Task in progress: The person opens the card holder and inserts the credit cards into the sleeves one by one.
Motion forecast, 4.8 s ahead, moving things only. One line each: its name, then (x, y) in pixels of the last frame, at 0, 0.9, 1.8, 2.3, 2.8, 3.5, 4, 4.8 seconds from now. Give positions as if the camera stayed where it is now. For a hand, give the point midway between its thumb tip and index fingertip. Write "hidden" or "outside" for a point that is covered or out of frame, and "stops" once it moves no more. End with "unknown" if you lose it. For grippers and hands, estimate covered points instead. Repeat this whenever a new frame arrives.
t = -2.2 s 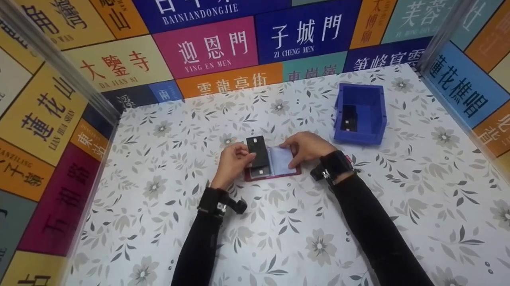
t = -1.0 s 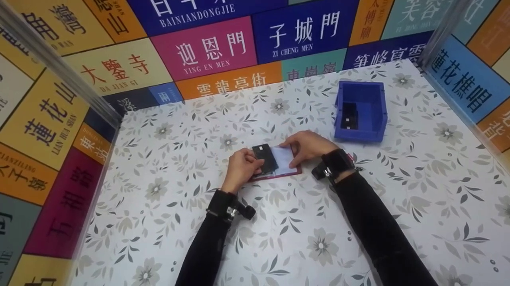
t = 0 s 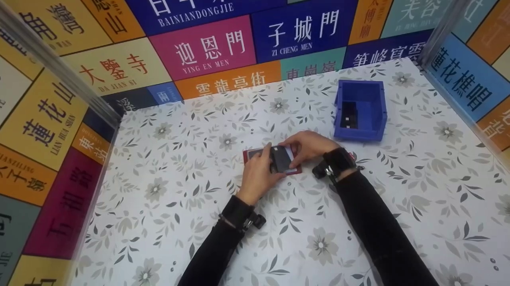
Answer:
black credit card: (349, 115) (349, 115) (349, 115) (349, 115) (349, 115) (347, 114) (346, 108) (338, 99)
left hand: (282, 154) (281, 158) (272, 157) (267, 155) stops
right hand: (290, 153) (291, 151) (283, 135) (271, 150) (356, 92) (353, 111) (352, 109) (345, 84)

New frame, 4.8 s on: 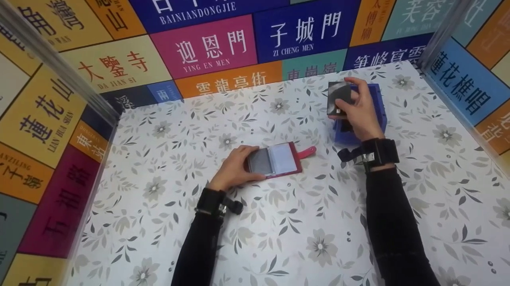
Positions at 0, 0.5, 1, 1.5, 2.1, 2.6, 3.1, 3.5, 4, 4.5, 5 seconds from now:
black credit card: (339, 100) (336, 101) (283, 137) (279, 150) (267, 159) (258, 161) stops
black credit card: hidden hidden (349, 120) (349, 120) (349, 120) (349, 120) (349, 120) (347, 117) (345, 115) (345, 115) (343, 111)
right hand: (346, 86) (342, 87) (292, 124) (284, 141) (273, 147) (269, 151) (269, 151) unknown

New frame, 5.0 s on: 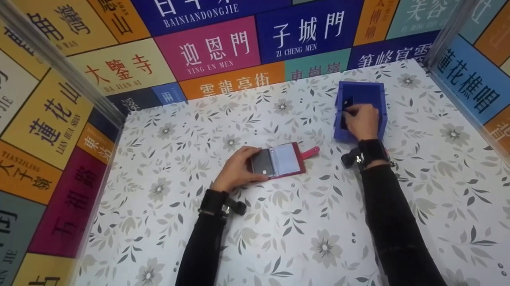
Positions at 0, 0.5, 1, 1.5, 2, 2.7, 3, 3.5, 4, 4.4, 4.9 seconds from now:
black credit card: (347, 111) (359, 88) (284, 116) (260, 150) (268, 157) (279, 160) (285, 158) stops
left hand: (270, 160) (270, 160) (263, 137) (259, 144) (268, 149) (277, 154) (285, 156) (283, 157) (273, 159) (272, 159) unknown
right hand: (351, 108) (362, 85) (293, 111) (282, 144) (293, 152) (294, 153) (293, 153) (292, 153) (289, 147) (290, 145) (291, 143)

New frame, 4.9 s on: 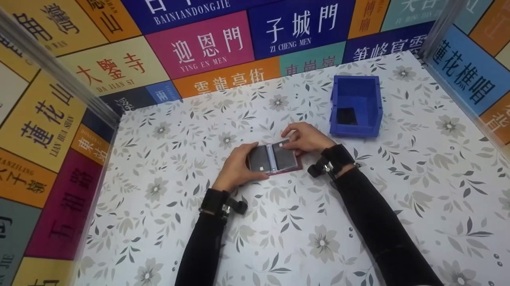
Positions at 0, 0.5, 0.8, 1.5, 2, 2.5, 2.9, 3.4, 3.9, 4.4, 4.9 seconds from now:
black credit card: (284, 154) (272, 155) (264, 155) hidden hidden hidden hidden hidden hidden hidden hidden
black credit card: (346, 116) (346, 116) (346, 116) (346, 116) (345, 115) (345, 115) (345, 113) (346, 112) (356, 102) (368, 90) (367, 93)
right hand: (287, 140) (276, 136) (272, 143) (278, 134) (351, 102) (353, 103) (354, 111) (356, 112) (366, 102) (379, 82) (369, 80)

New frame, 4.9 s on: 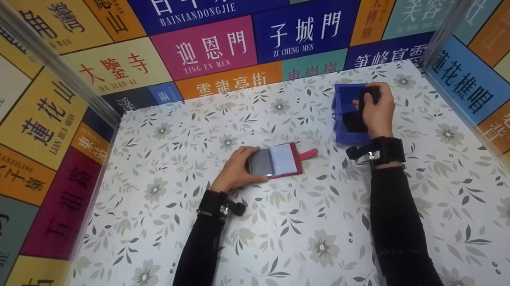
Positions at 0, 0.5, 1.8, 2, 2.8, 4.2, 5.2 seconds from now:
black credit card: (369, 99) (366, 102) (285, 137) (279, 149) (276, 161) (260, 163) (260, 163)
right hand: (371, 86) (367, 84) (293, 120) (285, 134) (280, 150) (267, 140) (356, 111)

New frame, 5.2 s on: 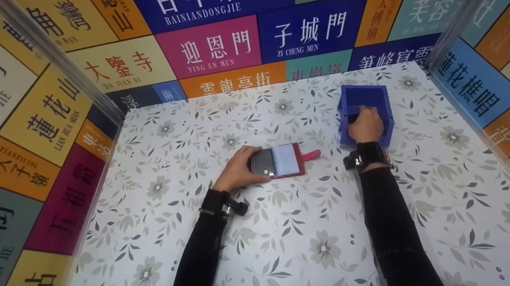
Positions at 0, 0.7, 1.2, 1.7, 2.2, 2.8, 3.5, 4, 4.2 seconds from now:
black credit card: (353, 120) hidden hidden (354, 125) (354, 121) (360, 113) (369, 102) (362, 103) (351, 107)
right hand: (359, 113) (359, 112) (360, 113) (363, 107) (359, 112) (361, 120) (379, 92) (370, 90) (361, 95)

